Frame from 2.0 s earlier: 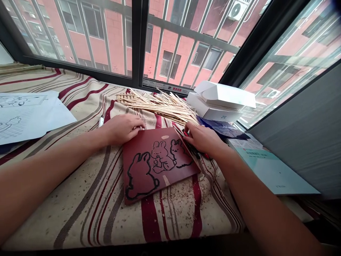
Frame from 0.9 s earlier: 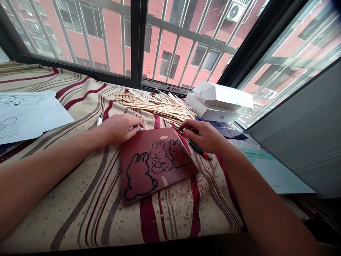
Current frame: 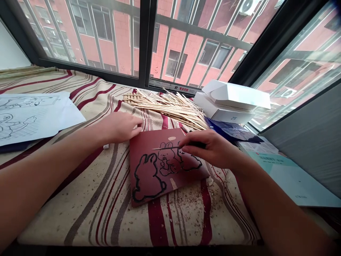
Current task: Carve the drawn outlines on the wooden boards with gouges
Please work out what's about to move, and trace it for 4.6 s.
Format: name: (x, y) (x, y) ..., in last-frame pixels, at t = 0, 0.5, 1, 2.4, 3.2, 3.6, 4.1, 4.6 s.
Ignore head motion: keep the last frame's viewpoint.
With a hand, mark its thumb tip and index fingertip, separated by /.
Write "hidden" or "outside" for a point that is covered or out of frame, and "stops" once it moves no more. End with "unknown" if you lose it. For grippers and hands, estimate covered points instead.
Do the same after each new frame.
thin dark-handled carving tool: (184, 146) (180, 156) (183, 149) (194, 148) stops
black and red pen: (208, 151) (208, 151) (208, 151) (208, 151) (212, 129) (207, 150) stops
left hand: (140, 128)/(134, 131) (146, 133)/(143, 136) (149, 136)/(145, 136) (148, 135)/(142, 136) (140, 127)/(137, 128) (140, 129)/(135, 132) (141, 131)/(137, 134) (136, 130)/(132, 133)
right hand: (182, 148)/(180, 149) (181, 157)/(175, 159) (184, 149)/(179, 152) (196, 136)/(202, 138) (203, 115)/(204, 130) (191, 139)/(197, 139) (197, 137)/(198, 141) (206, 147)/(203, 141)

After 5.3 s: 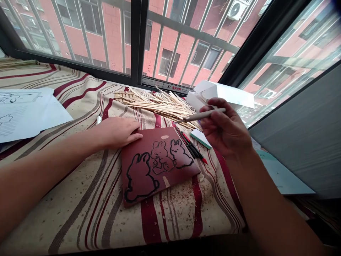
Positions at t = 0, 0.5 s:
wooden-handled gouge: (204, 114) (173, 125)
right hand: (211, 110)/(210, 102) (160, 97)/(168, 113)

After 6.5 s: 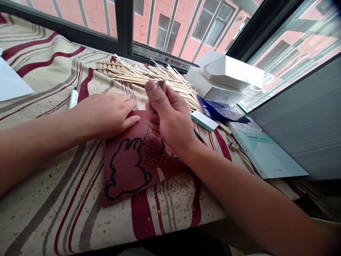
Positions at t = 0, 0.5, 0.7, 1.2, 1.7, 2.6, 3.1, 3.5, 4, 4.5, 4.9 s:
wooden-handled gouge: (162, 117) (170, 115) (181, 108) (171, 118) (179, 117) (173, 122) (143, 128) (175, 130) (166, 123) (160, 130) (164, 124)
left hand: (139, 117)/(131, 112) (132, 114)/(128, 115) (131, 116)/(127, 116) (142, 123)/(138, 120) (143, 120)/(145, 119) (145, 126)/(144, 123) unknown
right hand: (144, 68)/(158, 103) (161, 68)/(172, 97) (177, 49)/(183, 95) (153, 69)/(168, 102) (166, 76)/(172, 105) (149, 66)/(167, 112) (109, 117)/(143, 137) (147, 100)/(169, 129) (140, 83)/(158, 119) (141, 75)/(156, 116) (136, 81)/(158, 118)

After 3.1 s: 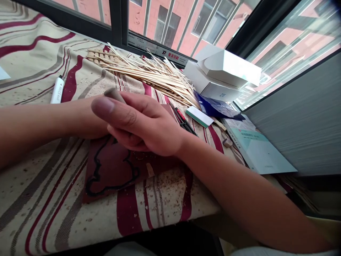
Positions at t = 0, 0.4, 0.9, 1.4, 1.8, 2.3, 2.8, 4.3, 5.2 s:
dark red board with rabbit drawings: (133, 154) (133, 154) (133, 154) (133, 154) (133, 154) (133, 154) (133, 154) (133, 154) (132, 146)
wooden-handled gouge: (128, 118) (161, 120) (155, 114) (149, 122) (152, 115) (161, 108) (150, 117) (154, 115) (152, 107)
right hand: (86, 102)/(128, 129) (126, 81)/(157, 120) (123, 65)/(147, 110) (124, 56)/(145, 107) (119, 63)/(147, 109) unknown

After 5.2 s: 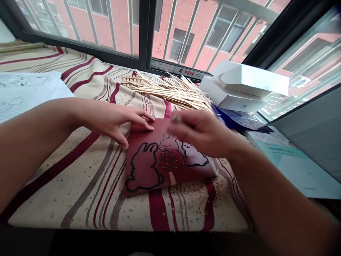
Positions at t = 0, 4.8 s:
dark red board with rabbit drawings: (166, 154) (150, 138)
left hand: (131, 145)/(153, 131) (137, 175)/(144, 180)
right hand: (176, 129)/(194, 135) (173, 87)/(184, 117)

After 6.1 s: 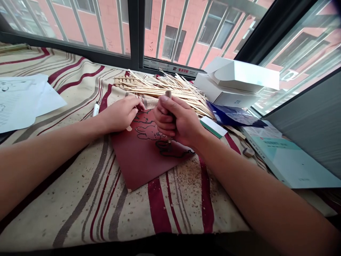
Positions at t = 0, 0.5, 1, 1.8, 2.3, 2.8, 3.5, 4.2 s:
wooden-handled gouge: (169, 117) (161, 122) (174, 128) (163, 124) (159, 124) (186, 117) (167, 124) (180, 119)
right hand: (156, 93)/(166, 111) (137, 97)/(157, 117) (159, 91)/(176, 114) (137, 98)/(156, 116) (139, 94)/(154, 115) (172, 83)/(182, 112) (148, 95)/(164, 119) (170, 78)/(178, 110)

